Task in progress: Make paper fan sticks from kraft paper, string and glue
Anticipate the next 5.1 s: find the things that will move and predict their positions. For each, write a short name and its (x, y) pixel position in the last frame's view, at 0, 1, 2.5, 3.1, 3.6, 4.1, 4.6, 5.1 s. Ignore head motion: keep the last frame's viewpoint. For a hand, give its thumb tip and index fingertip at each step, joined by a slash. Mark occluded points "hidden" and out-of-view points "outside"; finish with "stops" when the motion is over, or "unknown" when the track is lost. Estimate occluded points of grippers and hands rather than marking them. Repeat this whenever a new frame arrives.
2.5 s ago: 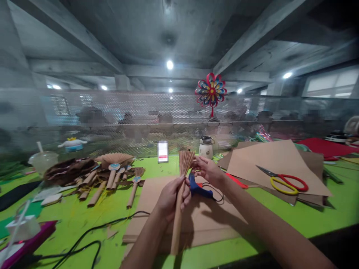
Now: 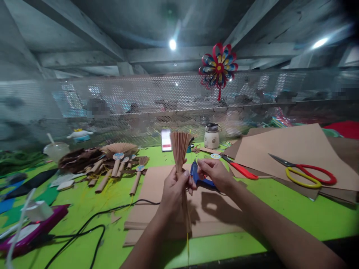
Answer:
pleated kraft paper fan with rolled handle: (182, 182) (176, 173) (173, 177) (172, 178) (164, 175) (164, 170) (176, 180) (177, 177)
left hand: (190, 171)/(188, 163) (170, 164)/(177, 158) (169, 163)/(175, 165) (167, 164)/(174, 162) (157, 159)/(163, 156) (172, 161)/(175, 164) (191, 173)/(191, 176) (194, 175)/(195, 174)
right hand: (198, 162)/(200, 175) (182, 195)/(182, 204) (179, 199)/(180, 204) (177, 198)/(177, 201) (174, 209)/(176, 208) (178, 191)/(178, 194) (190, 171)/(195, 176) (191, 174)/(192, 174)

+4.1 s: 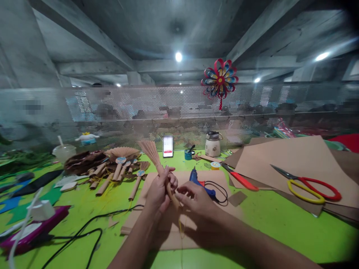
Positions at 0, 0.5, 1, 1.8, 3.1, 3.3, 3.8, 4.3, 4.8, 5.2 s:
pleated kraft paper fan with rolled handle: (164, 176) (174, 187) (176, 184) (175, 187) (175, 187) (174, 186) (173, 188) (172, 182) (171, 178) (167, 177)
left hand: (172, 167)/(174, 171) (189, 180)/(190, 183) (192, 183)/(193, 182) (193, 183)/(192, 187) (192, 182)/(191, 183) (192, 183)/(190, 184) (185, 176)/(185, 178) (169, 169)/(177, 168) (161, 167)/(177, 165) (163, 166)/(168, 163)
right hand: (176, 198)/(176, 201) (189, 179)/(193, 184) (189, 181)/(191, 181) (188, 183)/(187, 179) (189, 182)/(187, 183) (188, 183)/(187, 184) (190, 177)/(198, 187) (174, 213)/(180, 218) (174, 213)/(175, 218) (177, 214)/(179, 218)

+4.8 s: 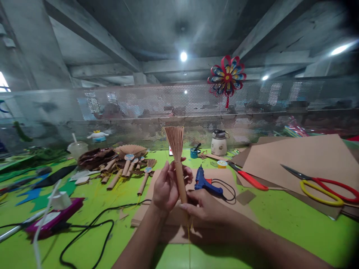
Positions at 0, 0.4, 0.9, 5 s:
left hand: (170, 162)/(185, 161) (171, 161)/(176, 159) (173, 162)/(175, 162) (177, 169)/(182, 167)

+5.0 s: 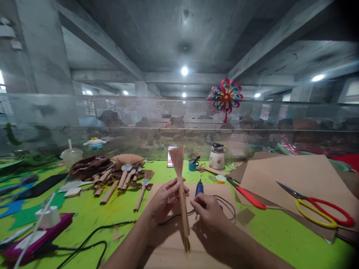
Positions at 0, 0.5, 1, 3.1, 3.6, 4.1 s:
pleated kraft paper fan with rolled handle: (182, 194) (185, 197) (187, 199) (186, 198) (184, 190) (181, 190)
left hand: (180, 185)/(185, 182) (185, 189)/(188, 186) (187, 192)/(190, 190) (186, 191)/(188, 188) (181, 185)/(181, 182) (180, 181)/(180, 180)

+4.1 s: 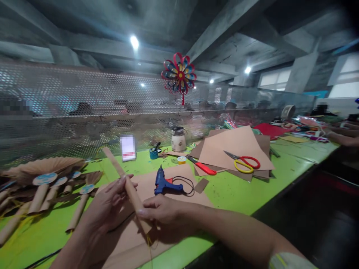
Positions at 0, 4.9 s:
pleated kraft paper fan with rolled handle: (130, 189) (124, 209)
left hand: (127, 179)/(131, 177) (127, 191)/(126, 201)
right hand: (136, 217)/(145, 223) (212, 155)/(215, 162)

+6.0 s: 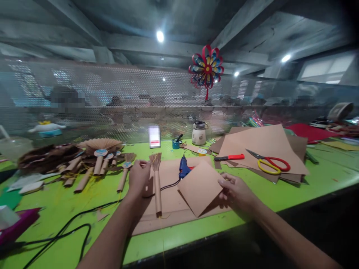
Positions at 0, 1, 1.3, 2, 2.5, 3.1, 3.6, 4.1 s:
small kraft paper sheet: (200, 187) (216, 195) (217, 201) (208, 196) (206, 193) (205, 193) (209, 193) (212, 196)
left hand: (150, 161)/(147, 165) (220, 224)/(222, 202) (210, 220)/(217, 215) (194, 204)/(193, 210) (196, 191)/(190, 190) (195, 192)/(191, 197) (209, 200)/(200, 198) (209, 208)/(204, 201)
right hand: (219, 180)/(220, 184) (235, 202)/(237, 203) (240, 196)/(241, 200) (228, 195)/(232, 201) (220, 187)/(231, 192) (218, 187)/(224, 195) (220, 189)/(220, 192) (226, 191)/(228, 195)

